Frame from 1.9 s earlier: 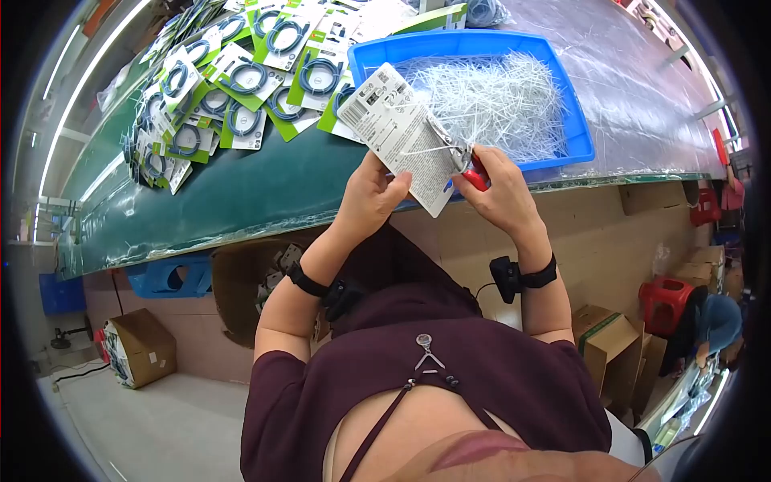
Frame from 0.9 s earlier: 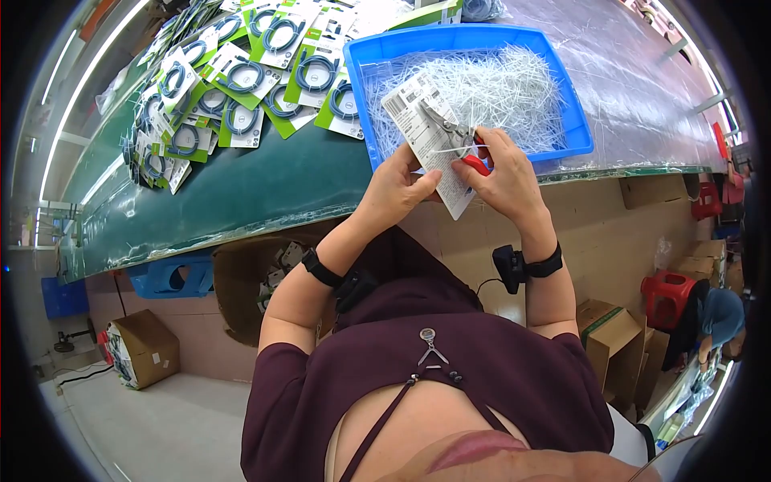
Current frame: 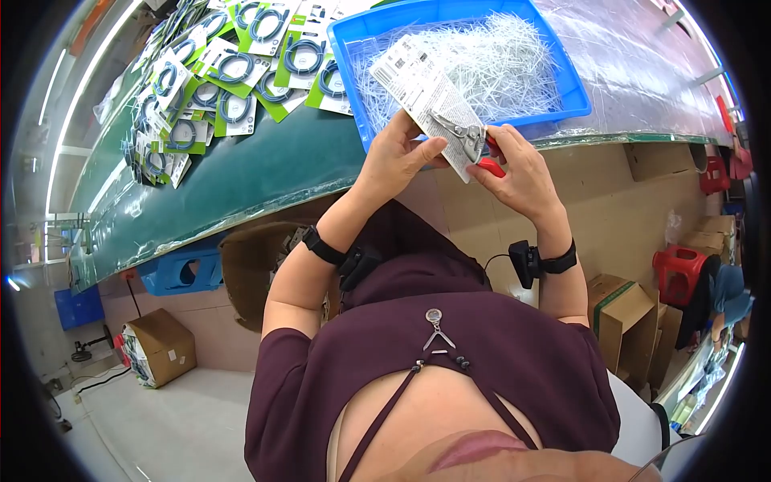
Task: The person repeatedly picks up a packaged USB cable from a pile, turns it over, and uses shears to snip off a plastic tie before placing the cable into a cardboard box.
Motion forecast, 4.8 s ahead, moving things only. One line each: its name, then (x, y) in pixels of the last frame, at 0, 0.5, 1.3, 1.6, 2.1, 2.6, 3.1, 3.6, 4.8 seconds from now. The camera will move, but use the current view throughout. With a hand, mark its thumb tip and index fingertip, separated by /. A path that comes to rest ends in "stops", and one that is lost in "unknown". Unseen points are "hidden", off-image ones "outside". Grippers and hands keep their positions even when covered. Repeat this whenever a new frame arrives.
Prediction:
red-handled shears: (472, 140) (513, 132) (461, 96) (461, 106) (453, 112) (460, 98) (439, 77) (431, 64) (503, 97)
USB cable on green-white card: (428, 102) (425, 108) (385, 124) (332, 96) (344, 92) (344, 95) (362, 112) (217, 198) hidden
USB cable on green-white card: (330, 81) (330, 81) (330, 81) (330, 81) (330, 81) (330, 81) (330, 81) (330, 81) (291, 101)
left hand: (442, 137)/(433, 108) (390, 125)/(391, 97) (353, 133)/(386, 111) (337, 121)/(356, 102) (336, 114)/(354, 97) (338, 111)/(358, 96) (384, 133)/(386, 114) (243, 209)/(230, 192) (266, 116)/(263, 113)
right hand: (473, 167)/(484, 131) (492, 155)/(500, 123) (444, 125)/(433, 96) (452, 136)/(475, 91) (461, 139)/(473, 89) (470, 124)/(475, 81) (421, 99)/(433, 76) (435, 83)/(447, 63) (515, 110)/(486, 91)

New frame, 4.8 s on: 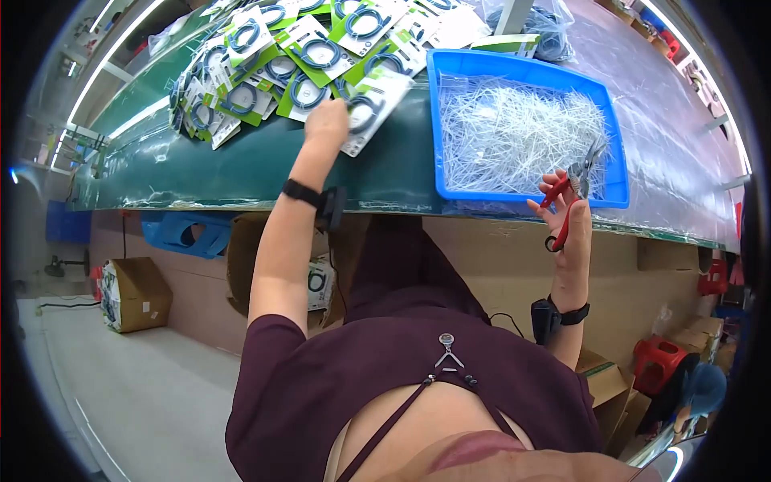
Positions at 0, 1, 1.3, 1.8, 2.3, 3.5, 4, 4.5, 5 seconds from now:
red-handled shears: (576, 183) (522, 173) (526, 179) (521, 199) (525, 210) (527, 209) (569, 202) (549, 195) (567, 189)
USB cable on green-white card: (369, 108) (474, 132) (481, 134) (479, 130) (490, 131) (505, 137) (512, 128) (512, 122) (498, 127)
left hand: (339, 114)/(336, 110) (481, 137)/(499, 143) (491, 143)/(501, 145) (494, 136)/(505, 134) (502, 154)/(499, 135) (513, 159)/(511, 143) (497, 142)/(491, 130) (501, 154)/(491, 133) (491, 150)/(485, 133)
right hand: (586, 200)/(560, 170) (513, 196)/(540, 173) (520, 200)/(543, 182) (514, 221)/(538, 196) (516, 229)/(533, 208) (516, 226)/(532, 204) (556, 213)/(561, 207) (541, 216)/(573, 194) (550, 206)/(569, 189)

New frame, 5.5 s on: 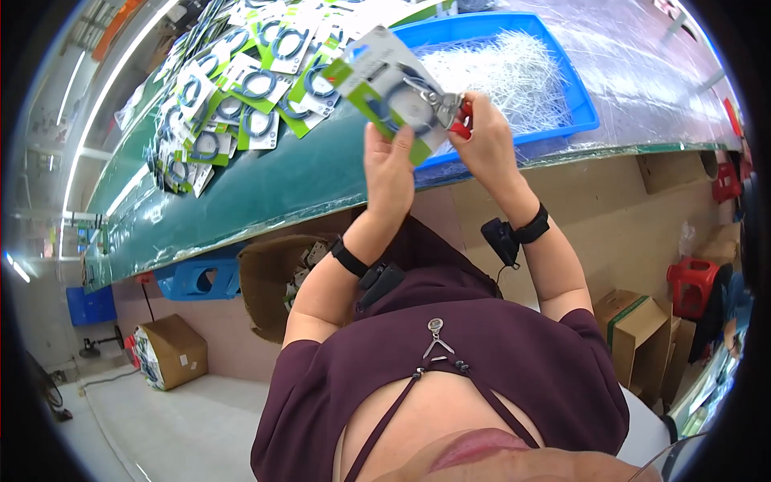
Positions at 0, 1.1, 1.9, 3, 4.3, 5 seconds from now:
red-handled shears: (447, 108) (550, 143) (447, 142) (468, 145) (460, 154) (502, 137)
USB cable on green-white card: (319, 80) (322, 82) (342, 98) (406, 90) (409, 93) (417, 75)
left hand: (406, 123)/(395, 109) (314, 80)/(304, 74) (352, 87)/(381, 70) (422, 90)/(423, 70) (430, 97)/(430, 78) (410, 103)/(407, 92)
right hand: (456, 123)/(466, 99) (562, 147)/(535, 143) (453, 172)/(466, 125) (471, 164)/(481, 138) (462, 176)/(472, 145) (503, 162)/(525, 129)

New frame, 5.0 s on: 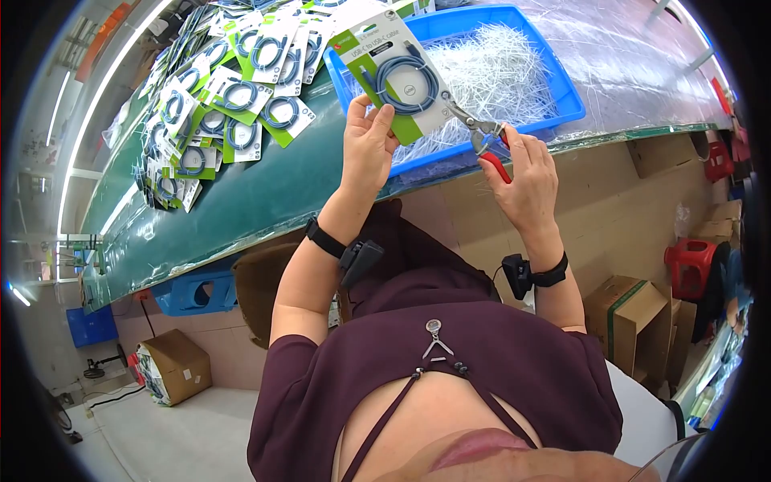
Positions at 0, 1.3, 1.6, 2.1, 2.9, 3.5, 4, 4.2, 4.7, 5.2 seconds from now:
red-handled shears: (484, 134) (481, 129) (479, 129) (486, 99) (381, 104) (345, 146) (365, 127) (361, 125) (358, 122) (443, 79)
USB cable on green-white card: (395, 77) (378, 78) (383, 76) (391, 88) (328, 119) (310, 156) (307, 166) (303, 163) (306, 159) (259, 313)
left hand: (388, 106)/(385, 95) (391, 121)/(384, 98) (394, 124)/(384, 99) (401, 128)/(395, 104) (355, 153)/(342, 131) (334, 185)/(323, 165) (326, 191)/(317, 171) (321, 188)/(313, 168) (325, 187)/(318, 169) (267, 326)/(254, 317)
right hand: (486, 160)/(507, 125) (489, 156)/(503, 114) (495, 152)/(503, 108) (468, 129)/(484, 90) (389, 130)/(391, 92) (355, 158)/(340, 128) (368, 152)/(365, 124) (366, 152)/(361, 120) (361, 147)/(360, 119) (419, 89)/(429, 67)

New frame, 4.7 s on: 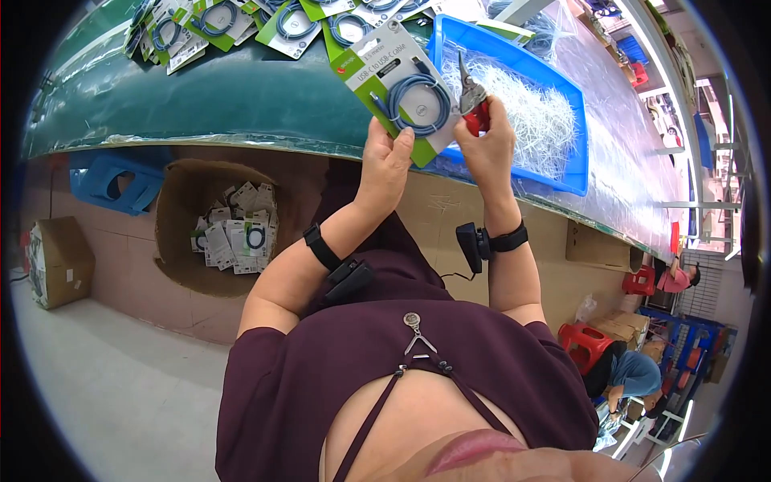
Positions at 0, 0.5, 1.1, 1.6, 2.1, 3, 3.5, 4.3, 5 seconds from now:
red-handled shears: (472, 98) (553, 119) (562, 158) (557, 164) (506, 162) (515, 160) (519, 151) (509, 174) (531, 171)
USB cable on green-white card: (401, 92) (193, 232) hidden hidden hidden hidden hidden hidden hidden
USB cable on green-white card: (293, 24) (293, 24) (294, 25) (239, 41) (427, 70) (471, 91) (477, 104) (474, 101) (489, 79)
left hand: (407, 130)/(400, 108) (198, 252)/(184, 235) (287, 22)/(276, 9) (247, 46)/(266, 46) (474, 81)/(484, 76) (503, 121)/(504, 87) (515, 136)/(513, 103) (498, 122)/(497, 95) (501, 111)/(488, 91)
right hand: (460, 119)/(474, 96) (540, 115)/(540, 101) (581, 176)/(544, 151) (574, 184)/(541, 145) (501, 191)/(526, 157) (509, 183)/(524, 159) (513, 174)/(534, 153) (503, 197)/(516, 170) (528, 195)/(553, 173)

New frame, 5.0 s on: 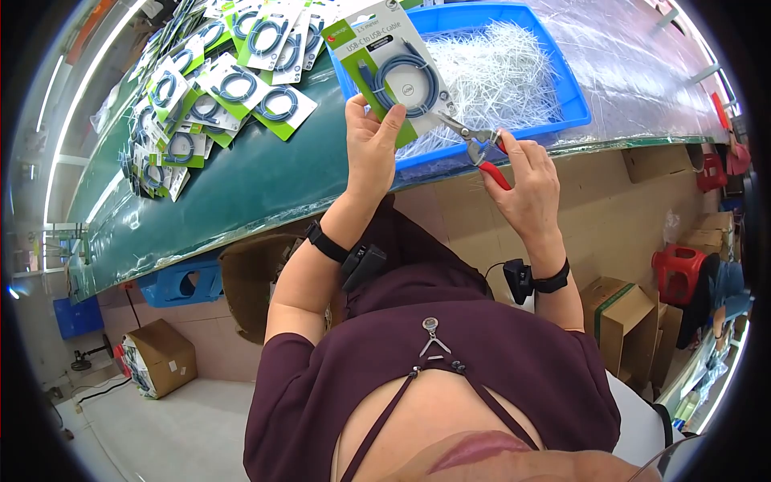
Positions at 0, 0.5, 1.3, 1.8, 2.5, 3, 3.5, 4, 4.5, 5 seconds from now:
red-handled shears: (478, 142) (473, 142) (453, 111) (424, 113) (496, 73) (503, 123) (473, 154) (438, 144) (455, 132) (469, 155)
USB cable on green-white card: (390, 72) (402, 73) (387, 86) (363, 98) (227, 286) hidden hidden hidden hidden hidden
USB cable on green-white card: (279, 106) (279, 106) (279, 106) (279, 106) (279, 106) (280, 107) (285, 150) (355, 115) (391, 106) (396, 95)
left hand: (398, 107)/(381, 93) (418, 127)/(394, 102) (421, 127)/(396, 96) (401, 139)/(375, 112) (230, 299)/(208, 295) (273, 106)/(247, 118) (293, 149)/(303, 144) (366, 106)/(396, 98) (405, 102)/(421, 99) (411, 90)/(421, 82)
right hand: (492, 170)/(504, 130) (488, 169)/(497, 130) (449, 132)/(469, 98) (424, 135)/(438, 99) (476, 85)/(484, 70) (489, 134)/(491, 100) (466, 160)/(469, 124) (442, 171)/(456, 127) (457, 155)/(473, 118) (471, 180)/(484, 144)

